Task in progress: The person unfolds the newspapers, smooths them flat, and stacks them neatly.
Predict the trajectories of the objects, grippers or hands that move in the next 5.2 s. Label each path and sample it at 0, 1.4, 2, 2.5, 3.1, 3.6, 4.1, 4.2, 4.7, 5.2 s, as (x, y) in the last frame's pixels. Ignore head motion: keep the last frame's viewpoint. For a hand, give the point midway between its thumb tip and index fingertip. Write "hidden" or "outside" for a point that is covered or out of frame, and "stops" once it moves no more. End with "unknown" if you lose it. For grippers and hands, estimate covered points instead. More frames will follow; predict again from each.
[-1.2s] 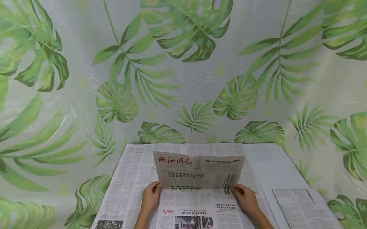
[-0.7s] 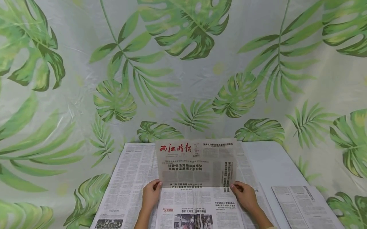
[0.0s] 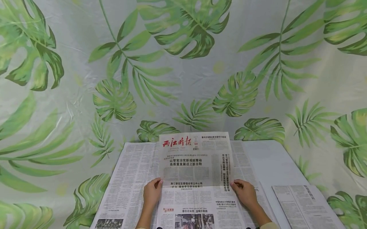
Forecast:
left hand: (164, 179) (167, 180) (166, 179) (165, 179) (163, 179) (163, 180) (167, 179) (169, 179) (184, 182) (198, 183)
right hand: (233, 181) (234, 178) (233, 180) (232, 185) (233, 195) (234, 197) (234, 197) (234, 197) (233, 196) (231, 195)

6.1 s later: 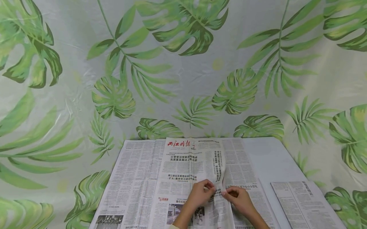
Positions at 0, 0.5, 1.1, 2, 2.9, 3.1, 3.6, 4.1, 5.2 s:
large newspaper with red masthead: (194, 178) (194, 178) (193, 178) (194, 176) (199, 173) (201, 177) (201, 179) (201, 179) (204, 180)
left hand: (217, 187) (219, 189) (220, 191) (212, 180) (204, 181) (202, 179) (193, 176) (185, 175) (173, 177)
right hand: (225, 191) (223, 193) (222, 196) (224, 189) (226, 192) (228, 191) (231, 190) (234, 190) (243, 190)

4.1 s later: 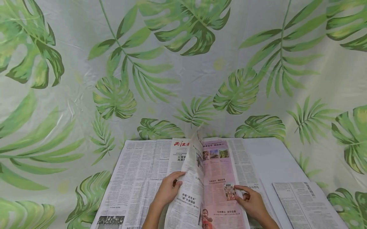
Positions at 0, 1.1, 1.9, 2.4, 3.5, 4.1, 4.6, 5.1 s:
large newspaper with red masthead: (202, 180) (205, 181) (198, 180) (194, 181) (184, 181) stops
left hand: (186, 175) (174, 177) (162, 179) (155, 181) (137, 187) (128, 189) (120, 195) (116, 199)
right hand: (236, 191) (245, 191) (249, 191) (251, 192) (255, 191) (257, 194) (259, 195) (259, 196)

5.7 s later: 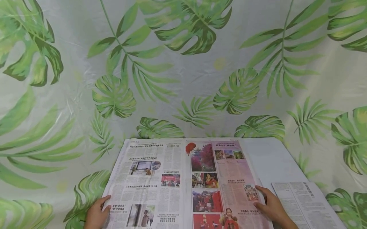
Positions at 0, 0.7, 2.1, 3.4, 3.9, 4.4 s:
left hand: (114, 199) (113, 199) (112, 203) (118, 201) (119, 200) (123, 198)
right hand: (257, 193) (258, 193) (277, 198) unknown

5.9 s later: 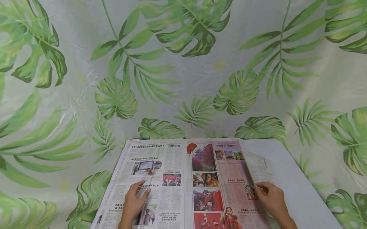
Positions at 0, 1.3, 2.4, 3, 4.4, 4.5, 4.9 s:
small folded newspaper: (263, 180) (233, 172) (218, 178) (217, 178) (215, 180) (213, 180) (209, 179)
left hand: (151, 183) (165, 180) (174, 180) (180, 181) (195, 187) stops
right hand: (256, 185) (223, 177) (205, 182) (202, 186) (238, 187) (236, 187) (231, 188)

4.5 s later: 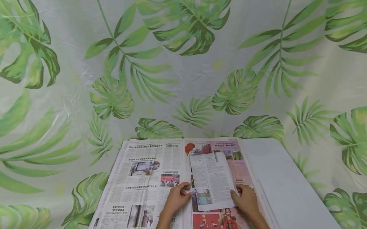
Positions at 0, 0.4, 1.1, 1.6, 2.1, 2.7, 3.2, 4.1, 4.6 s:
small folded newspaper: (212, 181) (208, 180) (203, 179) (201, 180) (200, 180) stops
left hand: (194, 188) (194, 187) (189, 189) (185, 190) (187, 192) (197, 191) (210, 192) (215, 192) (214, 193)
right hand: (235, 187) (230, 188) (226, 187) (225, 191) (224, 192) (222, 192) (219, 192) stops

